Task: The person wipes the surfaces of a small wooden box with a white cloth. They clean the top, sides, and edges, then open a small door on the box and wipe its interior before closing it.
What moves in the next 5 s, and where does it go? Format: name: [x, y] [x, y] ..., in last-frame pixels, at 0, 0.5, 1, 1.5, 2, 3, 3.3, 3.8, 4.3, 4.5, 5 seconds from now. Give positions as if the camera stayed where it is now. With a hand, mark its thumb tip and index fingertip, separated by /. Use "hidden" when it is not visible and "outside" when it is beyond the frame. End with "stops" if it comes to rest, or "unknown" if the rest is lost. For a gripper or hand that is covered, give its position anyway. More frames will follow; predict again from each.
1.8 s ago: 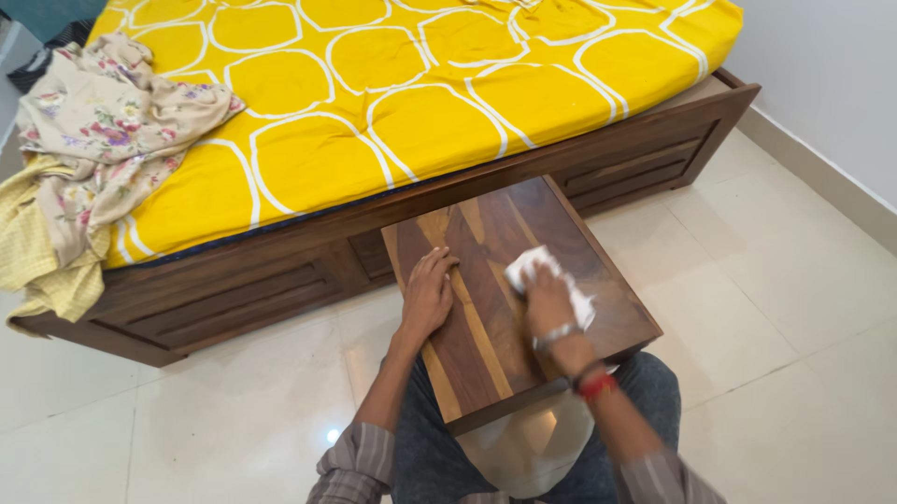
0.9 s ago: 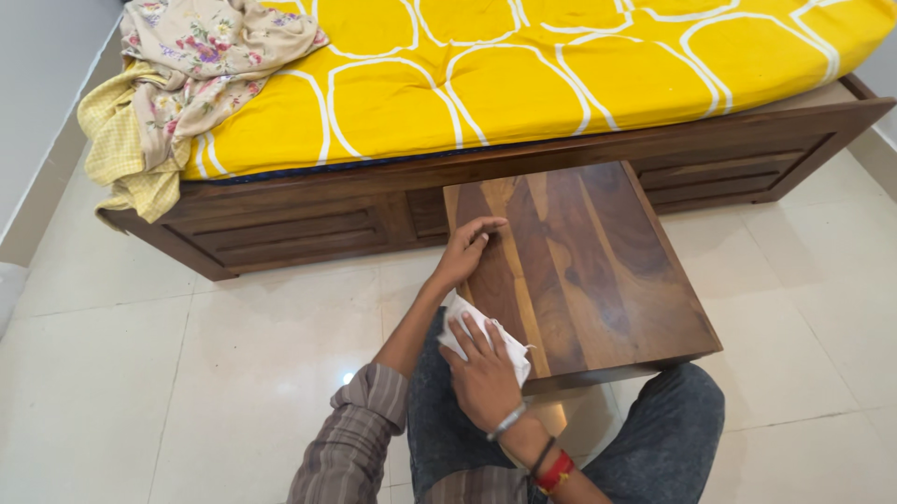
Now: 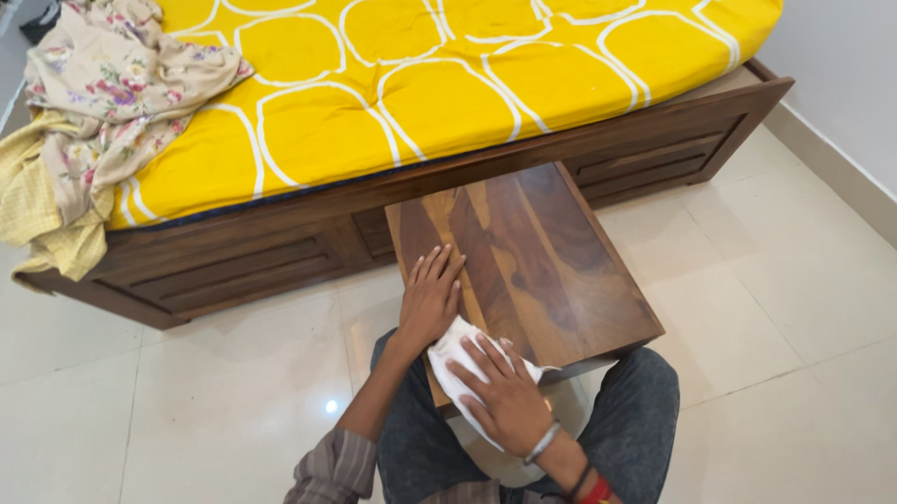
white cloth: [469, 363] [582, 245] [569, 209] [571, 244] [558, 313] [570, 284] [568, 265] [583, 222] [564, 338] [559, 354] [565, 314]
small wooden box: [519, 280] [519, 280] [512, 271] [491, 260] [489, 286] [471, 285] stops
left hand: [455, 281]/[460, 257] [485, 298]/[457, 263] [482, 297]/[466, 259] [451, 283]/[451, 245] [429, 275]/[437, 238] [564, 242]/[570, 215] [560, 243]/[567, 215] [562, 240]/[570, 215] [561, 241]/[564, 219] [562, 267]/[565, 236] [547, 335]/[553, 297]
right hand: [465, 399]/[452, 363] [578, 247]/[575, 222] [568, 205]/[570, 186] [569, 243]/[575, 222] [549, 322]/[568, 292] [567, 283]/[587, 258] [564, 261]/[589, 238] [585, 220]/[600, 203] [561, 333]/[579, 314] [558, 345]/[578, 325] [568, 299]/[589, 286]

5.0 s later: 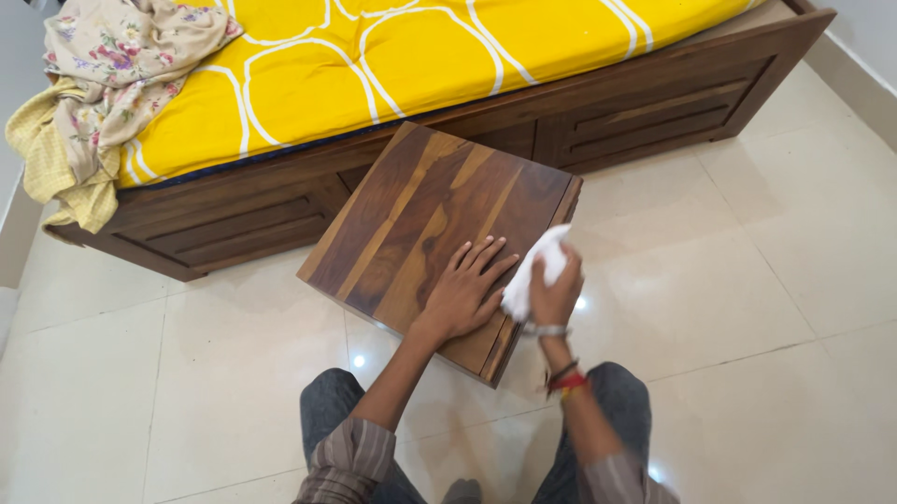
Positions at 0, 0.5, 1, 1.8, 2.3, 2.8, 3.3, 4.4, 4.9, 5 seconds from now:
white cloth: [535, 273] [500, 350] [531, 317] [567, 219] [557, 263] [562, 248] [568, 236] [563, 254] [573, 234] [575, 227]
left hand: [504, 293]/[513, 255] [506, 288]/[513, 254] [516, 278]/[518, 248] [543, 253]/[544, 211] [544, 252]/[547, 211] [546, 253]/[548, 212] [546, 252]/[548, 212] [546, 253]/[545, 213] stops
right hand: [539, 258]/[562, 245] [508, 345]/[524, 324] [538, 310]/[545, 295] [580, 208]/[579, 192] [562, 257]/[568, 243] [566, 245]/[561, 237] [569, 244]/[570, 224] [573, 245]/[574, 235] [571, 238]/[567, 224] [577, 231]/[578, 215]

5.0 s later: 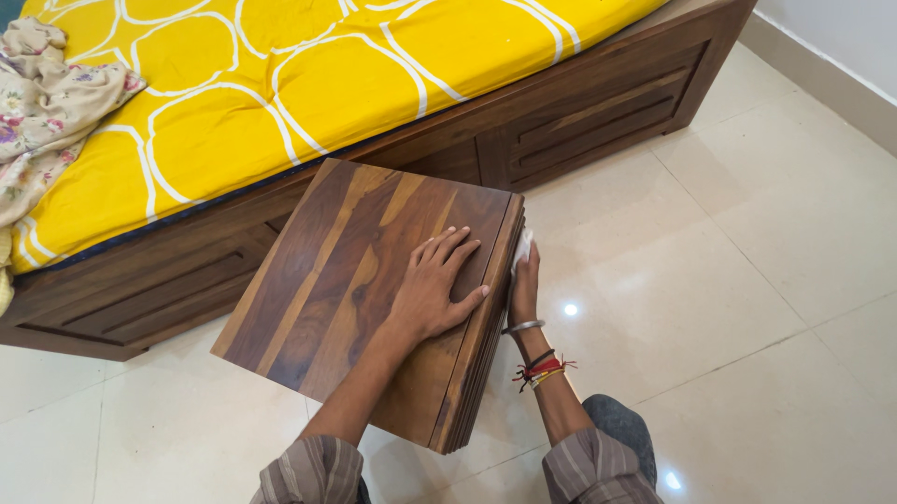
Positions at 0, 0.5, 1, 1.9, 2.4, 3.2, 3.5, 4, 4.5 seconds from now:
white cloth: [523, 249] [528, 241] [501, 210] [518, 271] [508, 277] [495, 291] [507, 319] [488, 294] [507, 335]
right hand: [524, 254]/[526, 236] [525, 246]/[525, 230] [514, 220]/[512, 193] [512, 283]/[518, 256] [514, 296]/[514, 270] [494, 313]/[503, 285] [506, 324]/[503, 307] [494, 318]/[496, 291] [507, 332]/[509, 311]

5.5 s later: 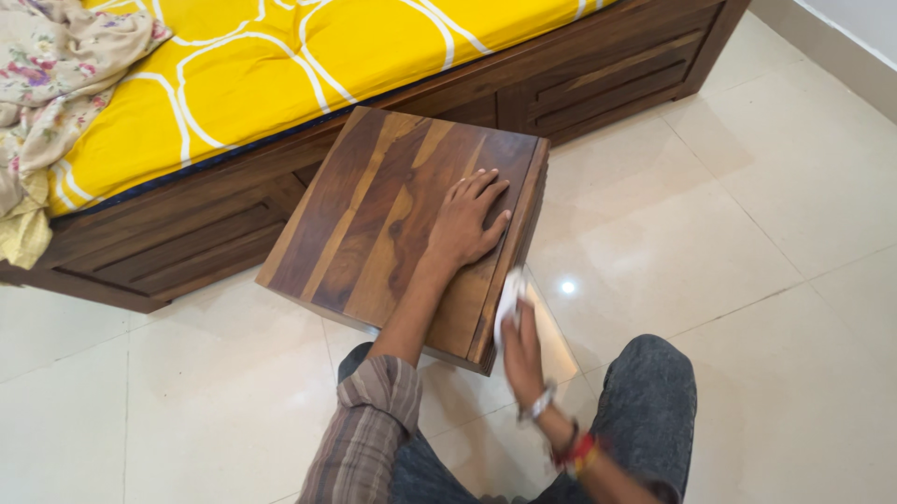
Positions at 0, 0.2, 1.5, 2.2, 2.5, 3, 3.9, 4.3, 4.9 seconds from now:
white cloth: [510, 304] [501, 332] [494, 372] [502, 344] [511, 324] [522, 288] [543, 228] [543, 230] [552, 151]
right hand: [507, 318]/[514, 293] [498, 359]/[514, 325] [495, 371]/[498, 354] [501, 347]/[501, 331] [507, 339]/[505, 326] [522, 299]/[511, 295] [543, 232]/[550, 223] [544, 234]/[545, 231] [550, 168]/[554, 152]

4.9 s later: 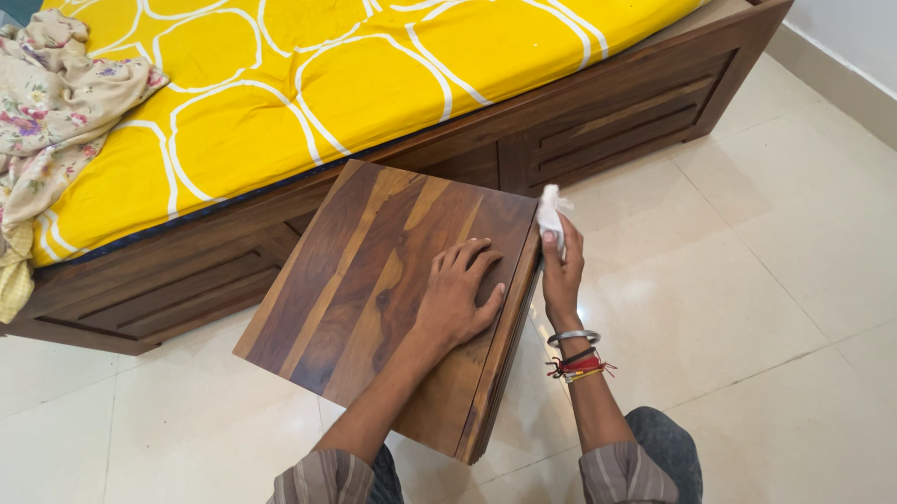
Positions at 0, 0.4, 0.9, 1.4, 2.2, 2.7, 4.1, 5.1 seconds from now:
white cloth: [552, 216] [546, 277] [512, 291] [544, 200] [533, 295] [522, 379] [563, 231] [549, 284]
left hand: [500, 288]/[496, 256] [498, 288]/[494, 257] [486, 273]/[490, 256] [474, 266]/[469, 245] [483, 280]/[476, 245] [482, 284]/[475, 249] stops
right hand: [550, 235]/[555, 215] [545, 285]/[546, 273] [507, 325]/[508, 302] [534, 222]/[534, 207] [533, 312]/[543, 287] [518, 399]/[515, 370] [566, 243]/[562, 226] [543, 282]/[539, 273]

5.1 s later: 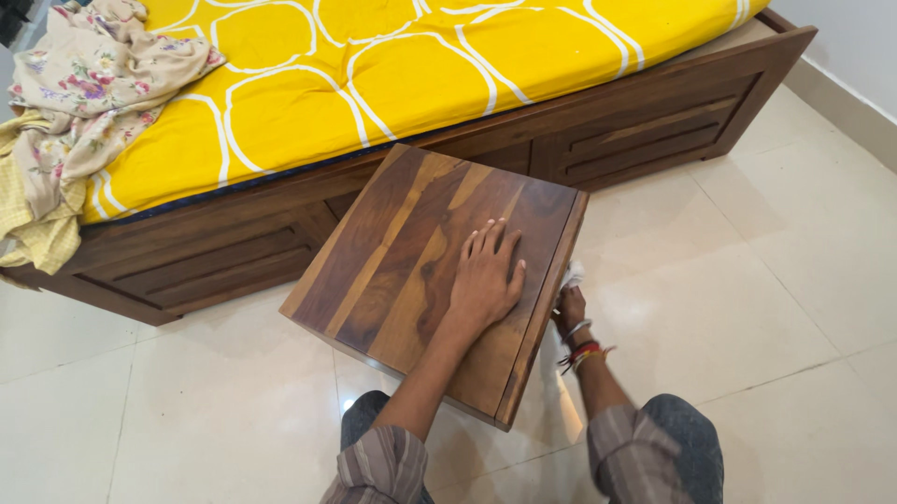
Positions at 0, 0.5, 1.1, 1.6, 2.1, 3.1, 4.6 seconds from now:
white cloth: [570, 279] [576, 268] [573, 274] [551, 330] [530, 386] [562, 300] [552, 342]
right hand: [566, 276]/[561, 268] [575, 282]/[573, 266] [566, 287]/[570, 264] [551, 331]/[568, 308] [529, 396]/[530, 374] [557, 318]/[561, 296] [545, 358]/[544, 338]

